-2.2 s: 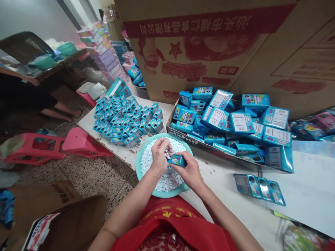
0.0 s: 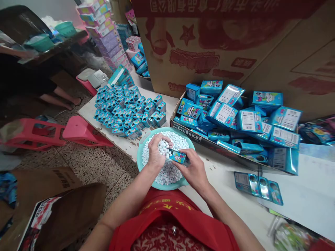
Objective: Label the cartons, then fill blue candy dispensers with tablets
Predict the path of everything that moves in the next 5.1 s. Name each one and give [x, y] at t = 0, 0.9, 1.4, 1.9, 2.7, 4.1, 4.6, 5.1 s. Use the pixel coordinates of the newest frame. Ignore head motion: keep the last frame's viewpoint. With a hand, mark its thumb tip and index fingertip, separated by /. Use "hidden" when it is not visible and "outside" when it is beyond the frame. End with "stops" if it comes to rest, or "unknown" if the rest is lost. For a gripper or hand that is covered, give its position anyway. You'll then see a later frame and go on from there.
blue candy dispenser: [178, 157] [178, 154] [179, 154] [179, 155] [186, 154] [237, 173] [232, 177] [232, 177]
blue candy dispenser: [250, 121] [250, 121] [250, 121] [250, 121] [250, 121] [250, 121] [249, 120] [235, 148]
left hand: [163, 134]/[166, 139] [167, 131]/[168, 139] [169, 130]/[168, 139] [174, 130]/[172, 135] [177, 130]/[175, 136] [180, 150]/[171, 145] [177, 150]/[176, 147] unknown
right hand: [174, 160]/[177, 153] [176, 158]/[178, 152] [177, 158]/[180, 152] [177, 155]/[179, 149] [185, 159]/[189, 151] [237, 171]/[250, 169] [245, 118]/[256, 120] [234, 151]/[243, 144]

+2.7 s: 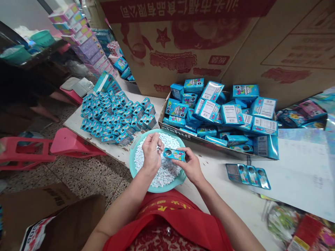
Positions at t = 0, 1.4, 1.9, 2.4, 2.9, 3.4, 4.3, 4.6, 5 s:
blue candy dispenser: [174, 155] [225, 166] [221, 170] stops
blue candy dispenser: [232, 114] [232, 114] [230, 113] [218, 143] [176, 156] [167, 159] [167, 157] [168, 157] [179, 157]
left hand: [160, 133]/[160, 139] [170, 151]/[163, 146] [168, 151]/[167, 148] unknown
right hand: [173, 160]/[177, 151] [225, 164]/[236, 161] [227, 113]/[237, 113] [217, 146]/[225, 138] [174, 160]/[177, 152] [165, 163]/[166, 155] [164, 162]/[166, 154] [166, 160]/[168, 153] [179, 162]/[182, 153]

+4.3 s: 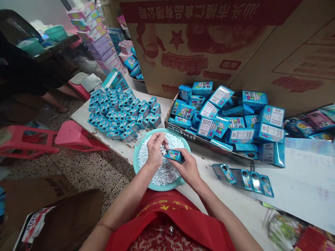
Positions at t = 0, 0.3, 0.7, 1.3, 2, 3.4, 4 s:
blue candy dispenser: [173, 155] [174, 155] [186, 155] [186, 154] [174, 155] [177, 154] [175, 152]
left hand: [164, 134]/[165, 137] [165, 133]/[167, 135] [172, 145]/[171, 142] [168, 141]/[166, 146] [162, 132]/[163, 138] [165, 128]/[165, 137] [170, 131]/[170, 138]
right hand: [170, 159]/[172, 152] [172, 158]/[174, 151] [185, 161]/[188, 152] [184, 158]/[187, 152] [171, 160]/[174, 152] [175, 159]/[178, 150] [174, 156]/[176, 149]

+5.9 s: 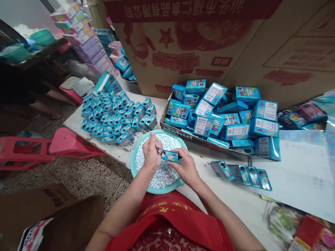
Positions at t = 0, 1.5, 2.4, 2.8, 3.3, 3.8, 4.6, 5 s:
blue candy dispenser: [170, 156] hidden [241, 194] stops
blue candy dispenser: [202, 126] [203, 125] [168, 157] [167, 156] [167, 156] [177, 159] [180, 155] [168, 161]
left hand: [153, 131]/[156, 146] [162, 144]/[161, 145] [155, 135]/[154, 138] [157, 135]/[158, 141] [159, 137]/[160, 140] [161, 139]/[163, 138] [163, 144]/[163, 148] [155, 139]/[157, 142]
right hand: [168, 160]/[169, 152] [199, 125]/[207, 122] [165, 161]/[167, 153] [166, 161]/[167, 154] [166, 160]/[168, 152] [177, 164]/[180, 155] [180, 159]/[183, 153] [168, 165]/[169, 158]

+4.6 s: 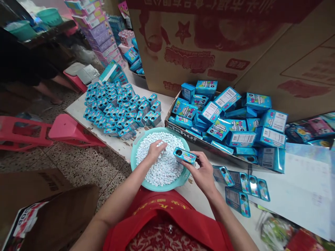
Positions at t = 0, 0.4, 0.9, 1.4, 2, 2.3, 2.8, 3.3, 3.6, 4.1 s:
blue candy dispenser: [185, 156] [172, 161] [173, 158] [173, 159] [173, 160] [174, 159] [174, 155] [217, 189] [244, 237] [255, 216]
left hand: [167, 143]/[166, 146] [162, 138]/[163, 140] [164, 135]/[164, 141] [165, 133]/[165, 138] [166, 133]/[168, 140] [165, 132]/[167, 139] [166, 131]/[167, 137] [173, 147]/[167, 139] [178, 148]/[168, 142] [170, 150]/[167, 142]
right hand: [184, 161]/[188, 154] [171, 165]/[173, 157] [171, 163]/[173, 156] [172, 162]/[175, 155] [172, 163]/[174, 156] [172, 162]/[175, 155] [172, 161]/[177, 153] [218, 197]/[224, 190] [246, 239]/[253, 242] [269, 221]/[287, 227]

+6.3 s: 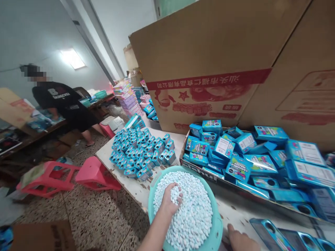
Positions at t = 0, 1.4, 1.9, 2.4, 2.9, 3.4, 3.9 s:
blue candy dispenser: hidden [199, 203] [195, 200] [197, 202] [198, 200] [213, 207] [207, 203]
left hand: [177, 184]/[176, 186] [187, 176]/[186, 179] [185, 174]/[188, 179] [188, 176]/[189, 181] [184, 173]/[186, 177] [197, 195]/[193, 190] [186, 182]/[184, 185]
right hand: [234, 239]/[226, 229] [194, 207]/[197, 198] [191, 206]/[195, 196] [193, 207]/[196, 197] [197, 206]/[200, 197] [211, 212]/[214, 201] [205, 207]/[209, 199]

